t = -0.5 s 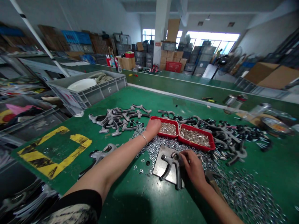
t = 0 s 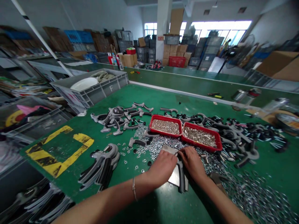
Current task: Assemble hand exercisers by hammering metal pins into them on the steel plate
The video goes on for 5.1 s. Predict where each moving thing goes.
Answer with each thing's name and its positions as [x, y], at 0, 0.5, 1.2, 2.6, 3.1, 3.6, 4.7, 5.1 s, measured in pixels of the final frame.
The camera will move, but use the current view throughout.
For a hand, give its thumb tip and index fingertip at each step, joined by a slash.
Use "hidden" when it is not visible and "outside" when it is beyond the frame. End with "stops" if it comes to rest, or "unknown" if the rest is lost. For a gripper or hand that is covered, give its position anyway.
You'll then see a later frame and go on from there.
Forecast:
wooden-handled claw hammer: [219, 184] [219, 184] [219, 184] [202, 171] [206, 174] [206, 177] [196, 162] [225, 192]
left hand: [174, 161]/[174, 162] [172, 167]/[174, 165] [173, 168]/[173, 167] [167, 155]/[168, 155] [178, 150]/[177, 152] [178, 151]/[176, 153] [172, 169]/[170, 163] [182, 152]/[182, 151]
right hand: [180, 152]/[179, 153] [179, 151]/[180, 153] [178, 153]/[179, 154] [198, 181]/[193, 177] [205, 181]/[199, 184] [205, 182]/[198, 187] [198, 166]/[198, 179] [221, 197]/[215, 203]

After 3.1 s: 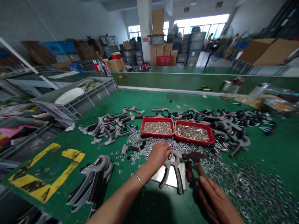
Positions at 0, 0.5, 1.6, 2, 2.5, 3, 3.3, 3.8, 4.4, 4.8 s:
gray and black hand exerciser: [173, 166] [173, 165] [172, 167] [172, 167] [174, 166] [174, 168] [175, 168] [174, 167] [176, 171] [172, 168]
wooden-handled claw hammer: [200, 171] [201, 174] [188, 160] [221, 185] [220, 183] [219, 183] [219, 184] [219, 185] [223, 183] [218, 190]
left hand: [172, 150]/[171, 152] [172, 151]/[171, 153] [167, 171]/[165, 165] [176, 152]/[176, 150] [178, 150]/[177, 151] [172, 162]/[172, 163] [171, 164]/[171, 165] [171, 165]/[170, 166] [178, 181]/[180, 180] [175, 191]/[178, 193]
right hand: [199, 178]/[195, 182] [200, 179]/[195, 185] [191, 164]/[193, 177] [217, 191]/[213, 198] [214, 190]/[214, 200] [211, 190]/[212, 198] [211, 189]/[212, 199] [211, 190]/[213, 202] [218, 186]/[211, 176] [199, 170]/[191, 166]

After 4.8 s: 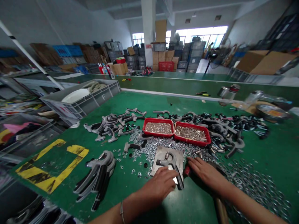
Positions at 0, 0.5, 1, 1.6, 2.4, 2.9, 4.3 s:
wooden-handled claw hammer: [219, 200] [219, 200] [219, 200] [219, 200] [217, 180] [218, 181] [203, 174]
red-handled screwdriver: [187, 170] [185, 154] [179, 162] [194, 153] [190, 177] stops
left hand: [173, 185]/[176, 187] [169, 173]/[169, 174] [170, 173]/[170, 172] [169, 173]/[169, 173] [171, 161]/[170, 162] [169, 168]/[172, 164] [168, 176]/[162, 171]
right hand: [196, 168]/[188, 164] [181, 155]/[182, 156] [174, 162]/[174, 160] [186, 158]/[186, 158] [214, 192]/[213, 184] [216, 186]/[216, 174] [205, 184]/[198, 176]

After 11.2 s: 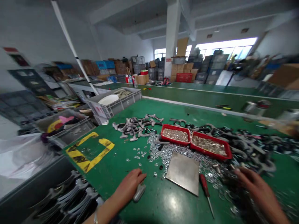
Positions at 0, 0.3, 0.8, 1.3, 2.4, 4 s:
gray and black exerciser handle half: [139, 192] [146, 180] [162, 181] [166, 189] [181, 208] [184, 185]
small metal spring: hidden [209, 178] [190, 189] [185, 197] [187, 193] [189, 191]
left hand: [140, 179]/[146, 177] [150, 176]/[152, 177] [178, 183]/[179, 182] [182, 195]/[182, 195] [183, 220]/[184, 202] [188, 182]/[187, 179]

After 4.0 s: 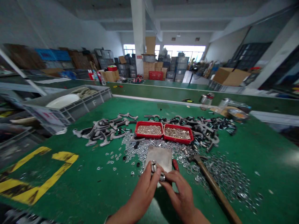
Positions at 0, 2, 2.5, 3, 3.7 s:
gray and black exerciser handle half: [157, 173] hidden [149, 165] [144, 172] [147, 182]
small metal spring: [162, 177] hidden hidden [147, 175] [152, 185]

